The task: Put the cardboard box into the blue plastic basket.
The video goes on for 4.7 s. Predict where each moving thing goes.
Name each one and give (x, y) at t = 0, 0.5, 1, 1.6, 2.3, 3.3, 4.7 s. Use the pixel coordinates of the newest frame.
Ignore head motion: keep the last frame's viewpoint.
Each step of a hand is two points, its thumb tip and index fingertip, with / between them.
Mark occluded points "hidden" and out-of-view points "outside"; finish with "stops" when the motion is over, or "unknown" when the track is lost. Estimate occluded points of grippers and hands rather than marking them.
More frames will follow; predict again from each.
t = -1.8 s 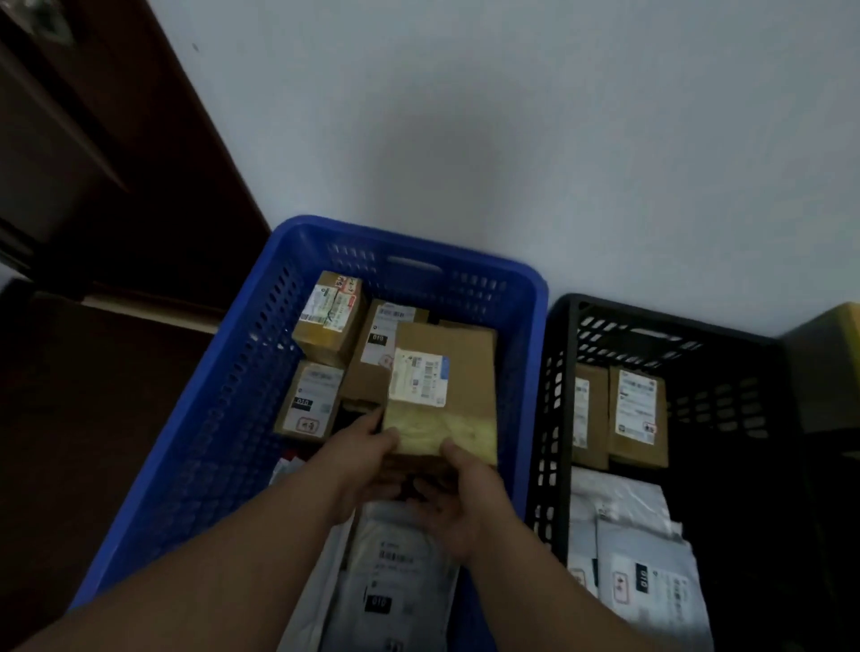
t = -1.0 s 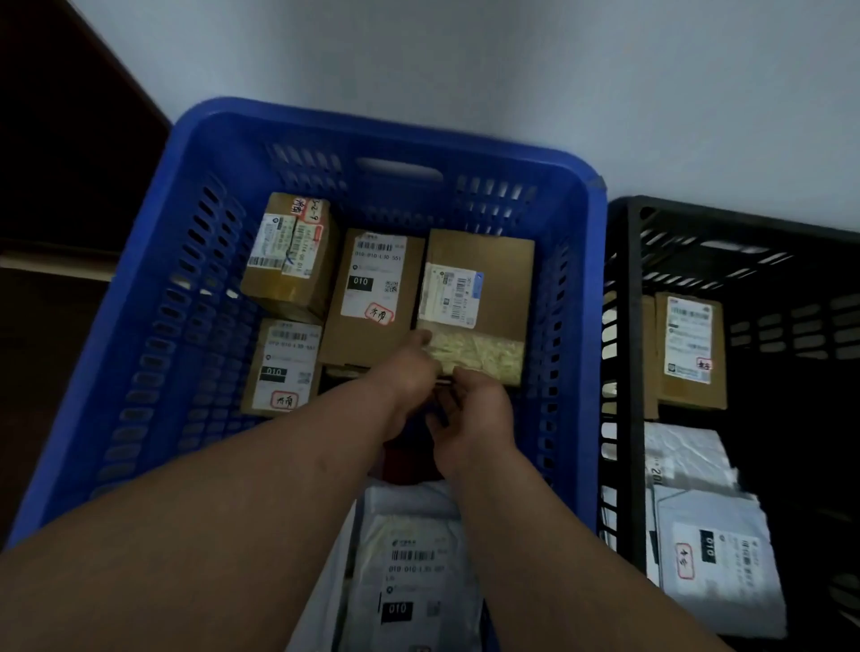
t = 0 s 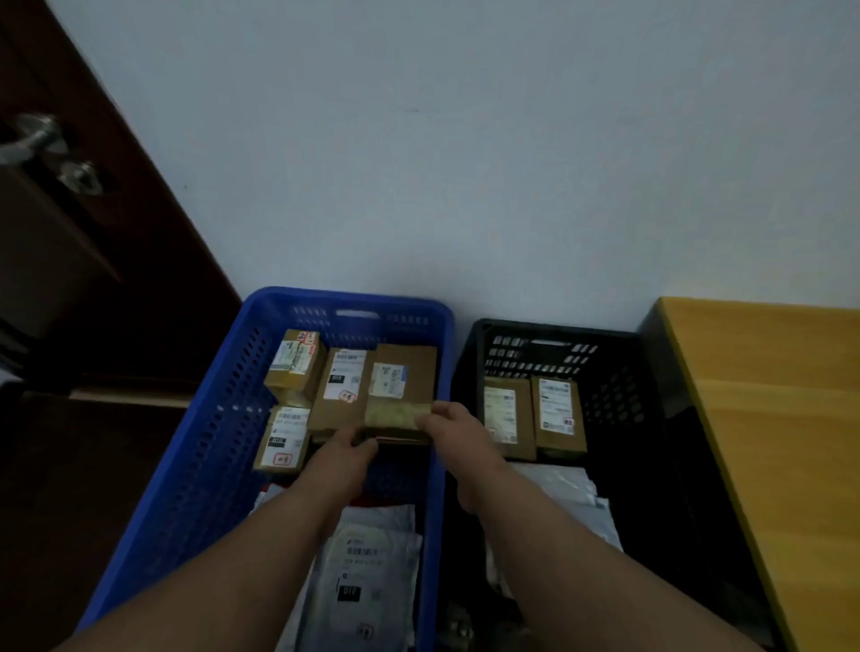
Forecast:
narrow taped cardboard box with 010 label: hidden outside outside outside outside outside (690, 501)
left hand: (371, 437)/(368, 423) (531, 511)/(511, 483) outside outside outside outside (725, 594)/(695, 574)
right hand: (418, 413)/(427, 400) (651, 535)/(657, 510) outside outside outside outside (801, 596)/(773, 585)

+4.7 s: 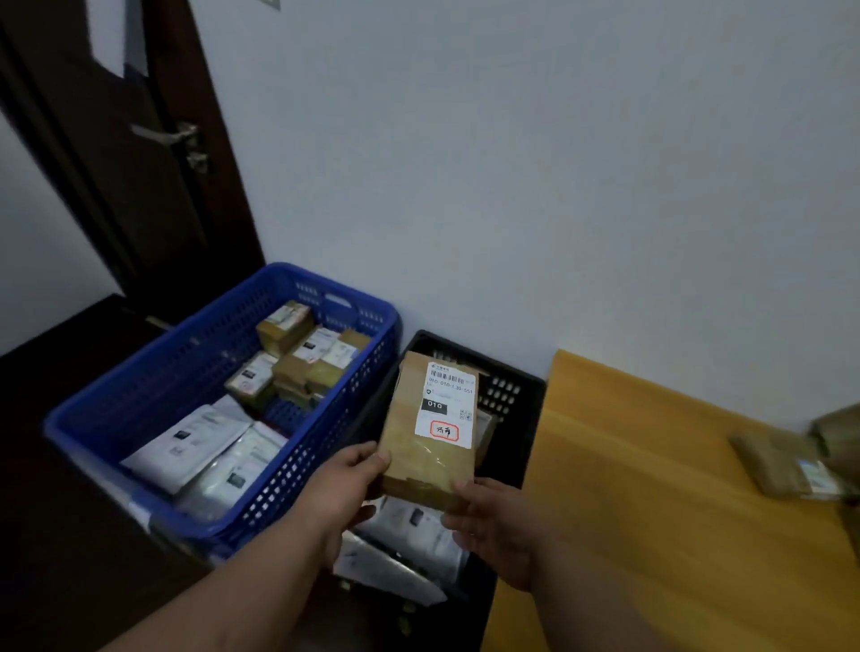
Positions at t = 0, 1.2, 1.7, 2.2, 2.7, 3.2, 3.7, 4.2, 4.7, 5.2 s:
narrow taped cardboard box with 010 label: (430, 430) (252, 356) (281, 352) (305, 340) (307, 347) (307, 347) (307, 347) (307, 347) hidden hidden
left hand: (386, 451)/(385, 446) (214, 363)/(222, 360) (248, 356)/(257, 353) (275, 349)/(277, 344) (268, 358)/(266, 358) (268, 347)/(270, 346) (268, 377)/(277, 377) (452, 480)/(457, 471) (710, 625)/(677, 592) outside
right hand: (450, 491)/(445, 489) (251, 383)/(250, 385) (270, 373)/(272, 374) (289, 365)/(288, 362) (284, 364)/(282, 367) (304, 356)/(302, 356) (324, 414)/(313, 417) (527, 585)/(513, 597) outside outside

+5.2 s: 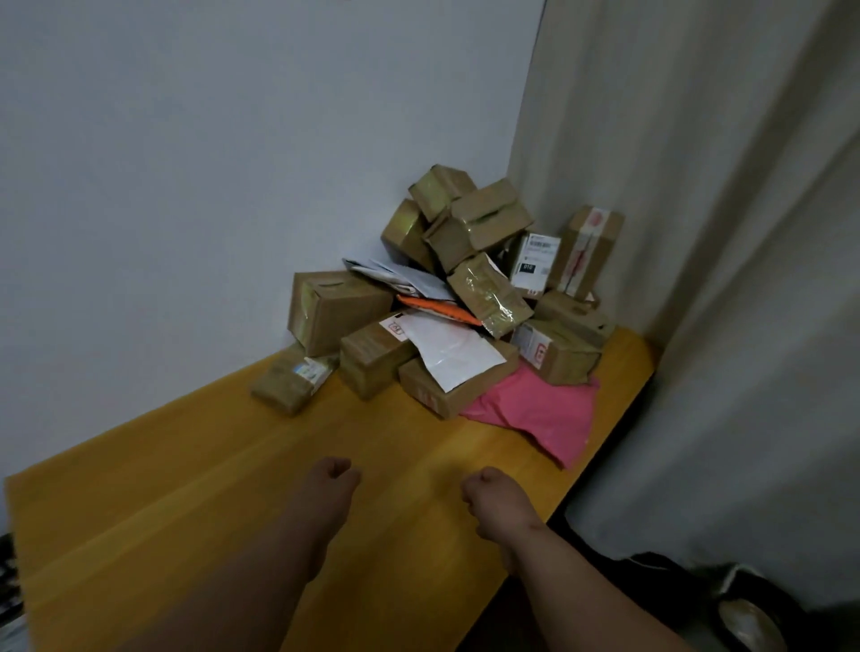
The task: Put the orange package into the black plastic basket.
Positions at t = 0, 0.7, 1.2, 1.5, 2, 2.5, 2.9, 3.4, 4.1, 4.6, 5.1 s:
orange Mistine package: (439, 309) (437, 306) (436, 285) (461, 272) (428, 304) (403, 330) (399, 340) (299, 415) outside outside outside
left hand: (353, 464)/(346, 461) (385, 341)/(387, 342) (386, 343)/(386, 345) (401, 329)/(407, 330) (387, 351)/(390, 351) (347, 380)/(353, 366) (409, 366)/(394, 360) (285, 458)/(272, 442) outside outside outside
right hand: (463, 479)/(463, 487) (463, 321)/(465, 301) (468, 291)/(462, 295) (495, 275)/(487, 275) (498, 296)/(488, 288) (471, 321)/(454, 318) (451, 373)/(433, 355) (386, 402)/(379, 396) outside outside outside

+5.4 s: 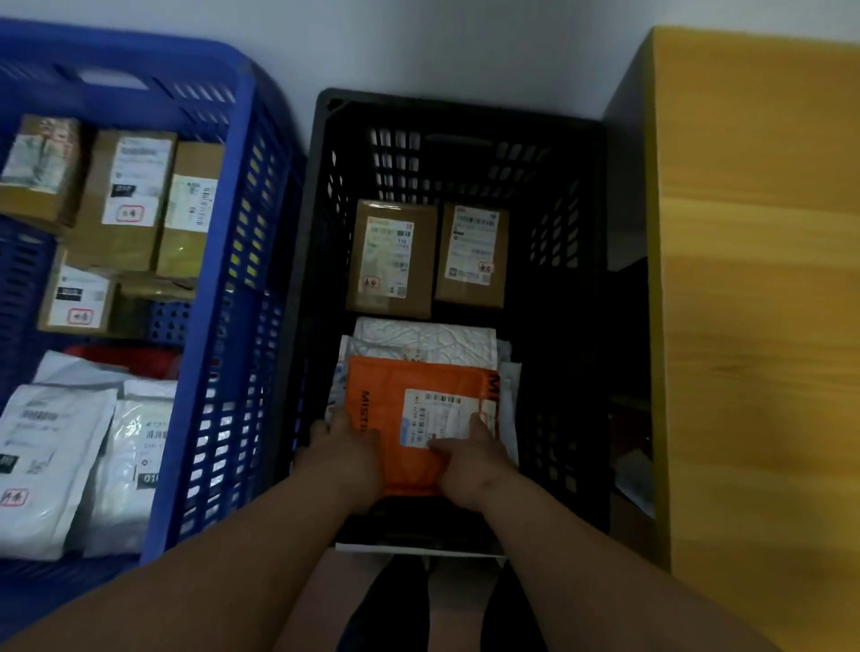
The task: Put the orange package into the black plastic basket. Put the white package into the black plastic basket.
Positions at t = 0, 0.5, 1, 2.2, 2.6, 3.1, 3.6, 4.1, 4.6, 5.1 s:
orange Mistine package: (419, 423) (418, 426) (450, 456) stops
left hand: (378, 474)/(377, 434) (403, 449)/(399, 423) (587, 479)/(544, 415) outside outside outside outside outside outside outside
right hand: (427, 458)/(462, 417) (438, 463)/(432, 435) (623, 484)/(589, 439) outside outside outside outside outside outside outside

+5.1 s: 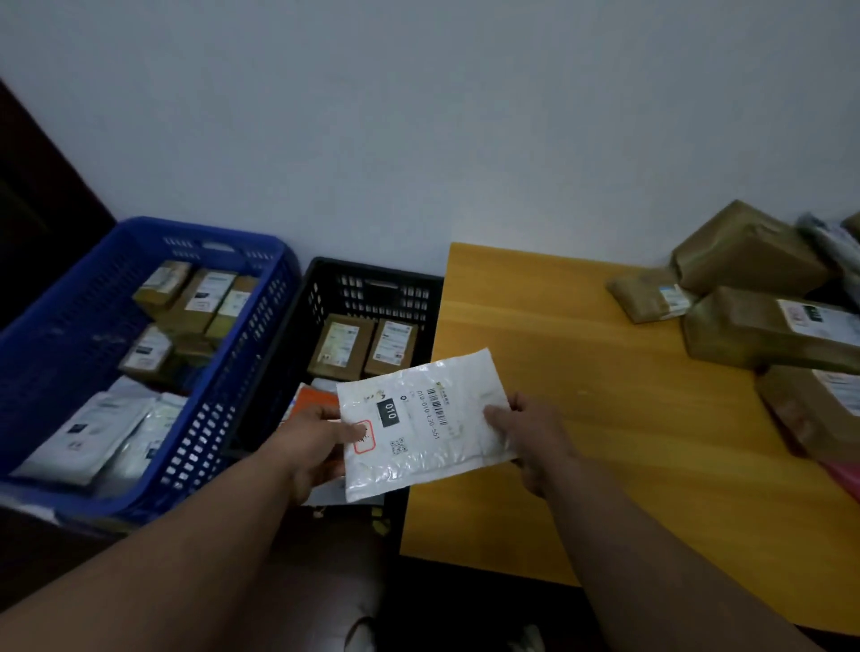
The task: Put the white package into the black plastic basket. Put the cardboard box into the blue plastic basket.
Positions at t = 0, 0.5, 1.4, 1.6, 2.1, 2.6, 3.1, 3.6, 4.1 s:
white padded package: (426, 423) (351, 387) (329, 438) (327, 433) stops
wide flat cardboard box with red sticker: (814, 411) (814, 411) (814, 411) (814, 411) (814, 411) (814, 411) (814, 411) (814, 411) (825, 431)
left hand: (366, 437)/(365, 420) (297, 375)/(278, 360) (290, 435)/(292, 428) (296, 429)/(299, 423) (377, 389)/(376, 374) (607, 442)/(588, 419) (696, 426)/(672, 408) (734, 406)/(705, 395) (726, 412)/(697, 406)
right hand: (482, 409)/(483, 408) (405, 398)/(400, 377) (351, 449)/(359, 451) (356, 439)/(356, 443) (410, 387)/(408, 383) (691, 513)/(676, 500) (806, 521)/(793, 516) (858, 456)/(859, 467) (826, 425)/(814, 448)

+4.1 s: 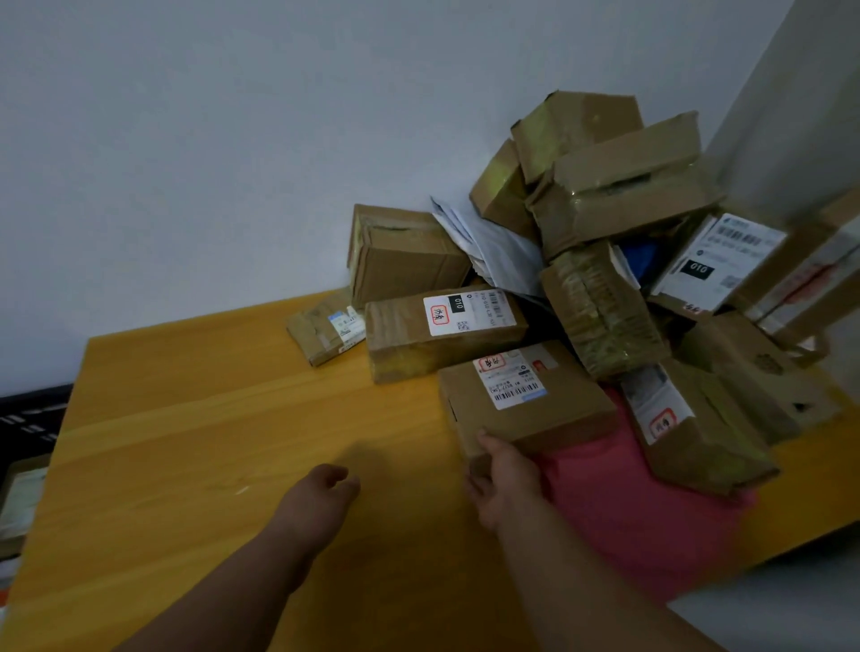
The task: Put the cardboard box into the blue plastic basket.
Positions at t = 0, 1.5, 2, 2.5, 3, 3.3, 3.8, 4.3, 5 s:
wide flat cardboard box with red sticker: (527, 402) (206, 480) (114, 531) outside outside outside outside outside outside
left hand: (352, 473)/(344, 465) (84, 546)/(58, 495) outside outside outside outside outside outside outside
right hand: (469, 433)/(483, 450) (206, 534)/(228, 509) (134, 526)/(153, 514) outside outside outside outside outside outside

